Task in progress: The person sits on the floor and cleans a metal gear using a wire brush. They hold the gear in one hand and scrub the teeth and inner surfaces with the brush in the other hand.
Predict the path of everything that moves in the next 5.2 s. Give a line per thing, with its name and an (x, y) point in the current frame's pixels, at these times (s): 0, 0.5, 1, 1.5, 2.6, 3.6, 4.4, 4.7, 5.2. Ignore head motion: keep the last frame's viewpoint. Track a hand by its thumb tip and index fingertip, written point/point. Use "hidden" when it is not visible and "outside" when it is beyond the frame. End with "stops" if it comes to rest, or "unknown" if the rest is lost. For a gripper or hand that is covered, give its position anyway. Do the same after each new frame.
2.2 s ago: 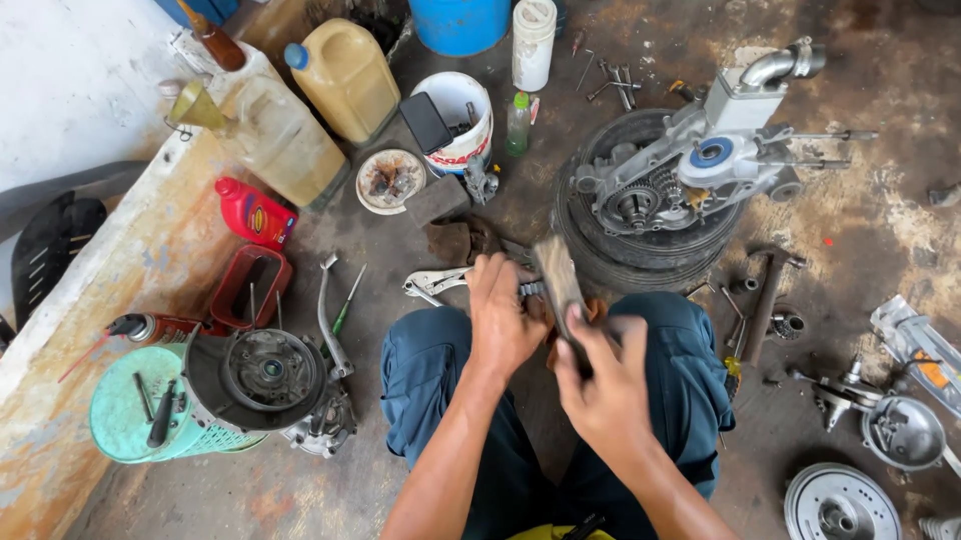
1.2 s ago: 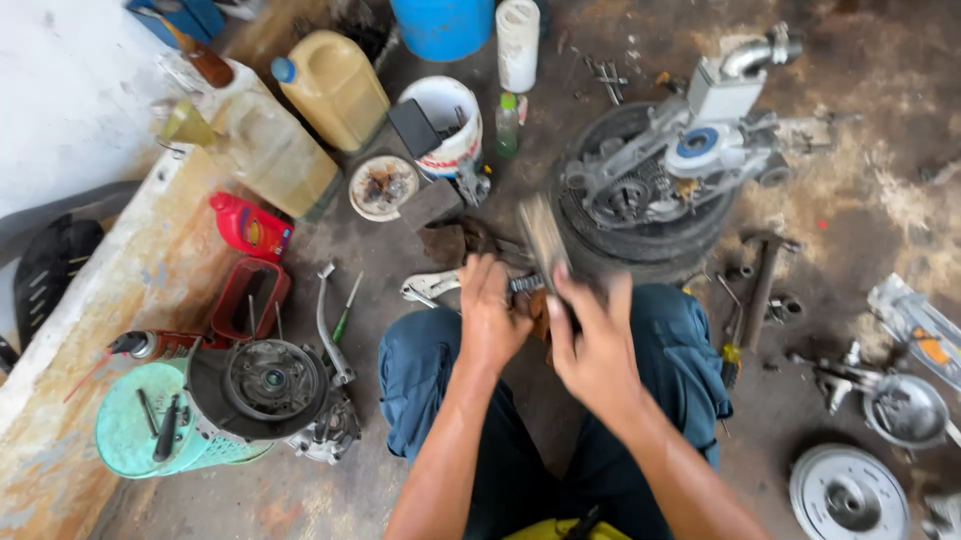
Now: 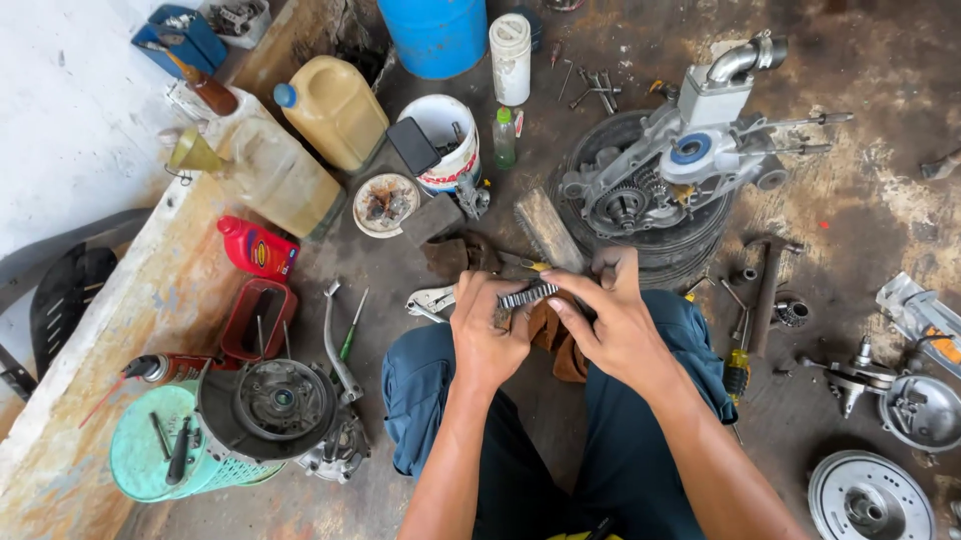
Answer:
wooden wire brush: (556, 245) (585, 233) (592, 244) (551, 260) (558, 297) (589, 303) (592, 234) (563, 245) (587, 238)
left hand: (531, 297)/(525, 290) (539, 308)/(526, 300) (539, 303)/(520, 297) (541, 319)/(527, 310) (542, 307)/(520, 303) (520, 302)/(499, 295) (524, 305)/(518, 305) (548, 316)/(532, 308) (546, 314)/(529, 304)
right hand: (559, 302)/(544, 274) (576, 283)/(553, 272) (585, 306)/(561, 279) (559, 315)/(563, 279) (561, 356)/(554, 329) (599, 378)/(604, 344) (598, 299)/(574, 274) (566, 308)/(545, 297) (568, 303)/(561, 291)

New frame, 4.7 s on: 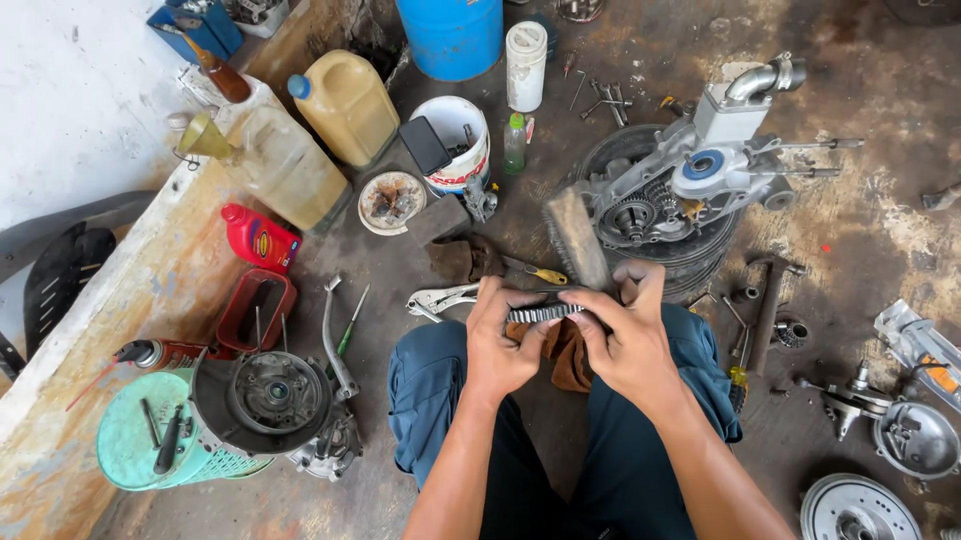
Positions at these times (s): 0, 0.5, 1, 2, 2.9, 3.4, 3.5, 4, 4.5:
metal gear: (542, 310) (550, 307) (534, 293) (527, 303) (537, 303) (531, 307) (540, 308) (549, 312) (553, 309)
wooden wire brush: (580, 245) (604, 239) (603, 309) (562, 299) (584, 318) (560, 274) (583, 229) (587, 242) (606, 238)
left hand: (559, 315)/(544, 306) (558, 312)/(541, 302) (547, 302)/(529, 294) (528, 315)/(528, 298) (534, 312)/(536, 291) (544, 312)/(535, 305) (544, 308)/(535, 308) (555, 309)/(547, 307) (547, 315)/(539, 308)
right hand: (578, 307)/(559, 295) (581, 302)/(575, 290) (596, 383)/(633, 321) (555, 369)/(553, 318) (587, 405)/(587, 340) (557, 341)/(559, 289) (584, 293)/(588, 237) (579, 312)/(559, 295) (582, 307)/(574, 292)

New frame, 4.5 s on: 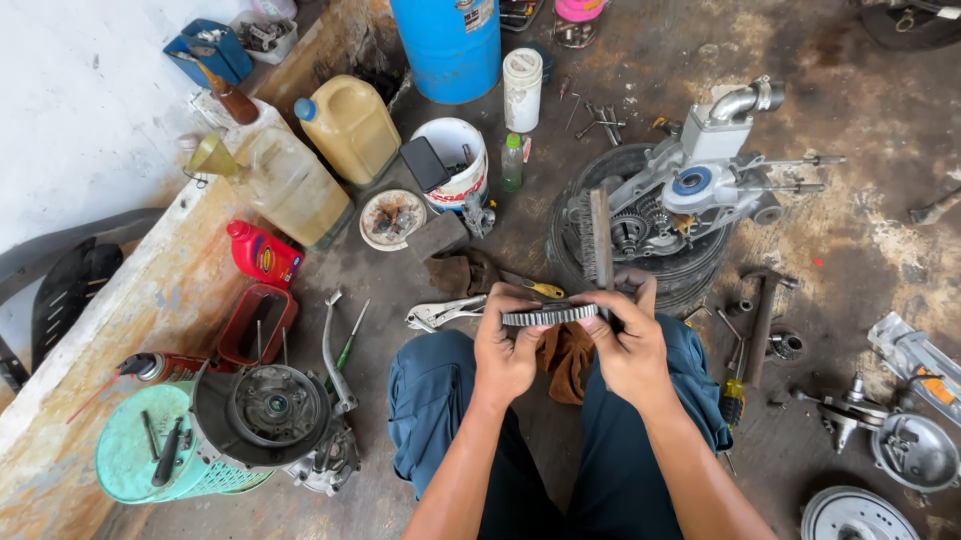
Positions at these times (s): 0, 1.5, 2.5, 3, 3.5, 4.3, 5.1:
metal gear: (550, 314) (532, 305) (544, 303) (546, 307) (557, 316) (568, 314) (537, 320)
wooden wire brush: (601, 245) (565, 300) (579, 259) (609, 240) (604, 238) (634, 241) (560, 282)
left hand: (544, 319)/(536, 313) (535, 313)/(529, 301) (534, 316)/(528, 308) (541, 324)/(540, 312) (560, 316)/(552, 305) (545, 320)/(556, 309) (530, 337)/(540, 315)
right hand: (578, 312)/(570, 297) (566, 374)/(573, 324) (581, 332)/(582, 278) (604, 310)/(592, 271) (584, 306)/(575, 299) (607, 310)/(596, 297) (565, 347)/(569, 319)

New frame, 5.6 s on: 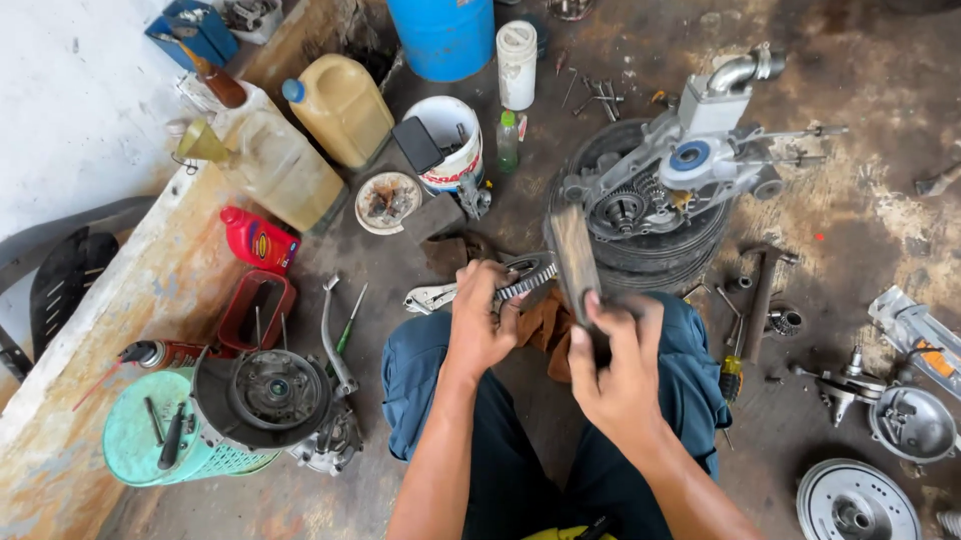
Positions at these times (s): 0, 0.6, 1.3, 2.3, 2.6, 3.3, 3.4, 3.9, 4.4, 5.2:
metal gear: (526, 278) (514, 277) (511, 276) (510, 295) (520, 288) (535, 294) (535, 296) (548, 280) (531, 289) (521, 288)
wooden wire brush: (578, 270) (560, 321) (549, 340) (528, 271) (571, 289) (573, 247) (583, 248) (614, 237) (584, 256) (562, 258)
left hand: (519, 302)/(515, 283) (505, 304)/(503, 288) (508, 294)/(492, 286) (528, 295)/(518, 291) (522, 297)/(519, 290) (543, 298)/(534, 294) (548, 302)/(535, 296) (530, 297)/(534, 274) (531, 296)/(528, 286) (527, 299)/(531, 282)
right hand: (577, 333)/(589, 301) (559, 373)/(567, 356) (554, 395)/(559, 373) (532, 323)/(536, 303) (567, 345)/(574, 331) (559, 296)/(585, 247) (559, 293)/(594, 243) (584, 275)/(616, 238) (579, 311)/(603, 268) (554, 317)/(565, 291)

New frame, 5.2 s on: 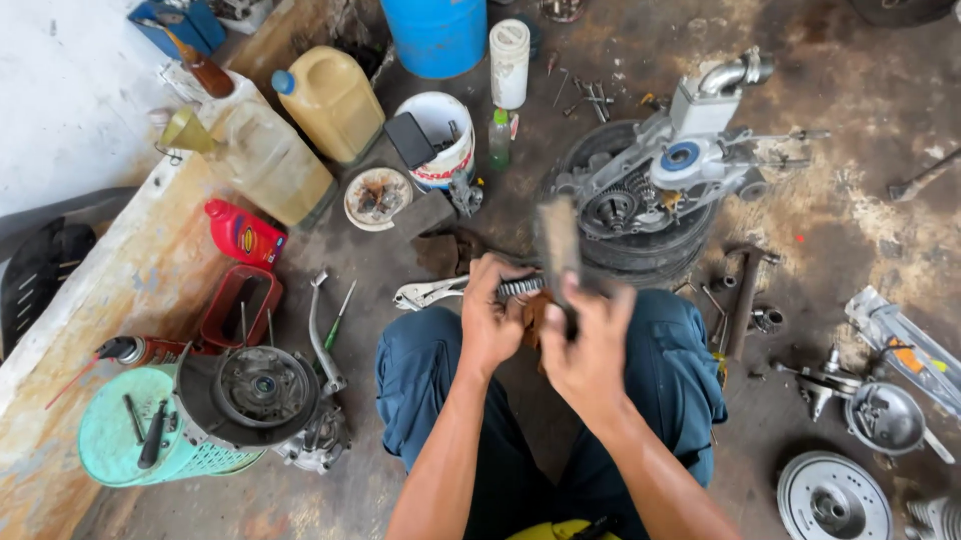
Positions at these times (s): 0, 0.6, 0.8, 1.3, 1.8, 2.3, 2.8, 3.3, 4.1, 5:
metal gear: (520, 285) (508, 266) (505, 281) (504, 271) (530, 284) (546, 282) (518, 288) (508, 273) (506, 273) (528, 289)
wooden wire brush: (562, 255) (544, 310) (531, 270) (538, 300) (579, 247) (618, 244) (550, 257) (542, 302) (546, 300) (563, 259)
left hand: (525, 296)/(529, 279) (500, 283)/(503, 264) (522, 281)/(513, 276) (508, 270)/(509, 272) (531, 288)/(526, 282) (541, 292)/(540, 282) (527, 283)/(522, 279) (509, 285)/(504, 274) (515, 279)/(506, 271) (532, 296)/(528, 281)
right hand: (553, 314)/(564, 288) (548, 364)/(553, 339) (526, 318)/(530, 297) (537, 348)/(541, 334) (559, 293)/(604, 242) (580, 281)/(628, 246) (552, 306)/(553, 288) (543, 351)/(547, 328) (547, 339)/(547, 326) (550, 306)/(577, 272)

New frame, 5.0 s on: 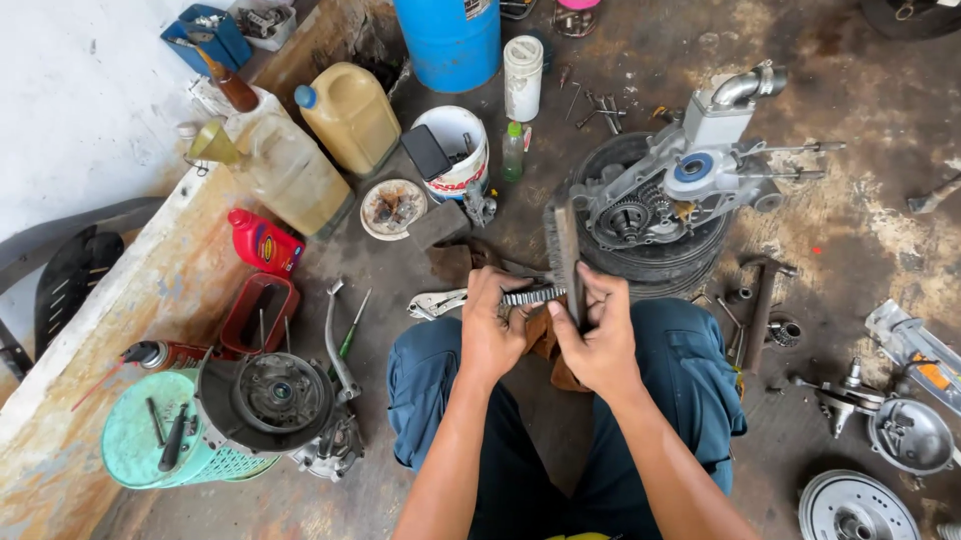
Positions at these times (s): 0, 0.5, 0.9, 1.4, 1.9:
metal gear: (532, 294) (543, 291) (520, 293) (496, 261) (499, 268)
wooden wire brush: (566, 264) (589, 253) (552, 273) (543, 324) hidden
left hand: (535, 300)/(532, 286) (542, 299)/(534, 292) (532, 290)/(521, 288) (497, 265)/(485, 264) (482, 269)/(488, 270)
right hand: (554, 311)/(580, 278) (567, 296)/(601, 267) (555, 317)/(559, 296) (545, 363)/(547, 358) (527, 318)/(544, 296)

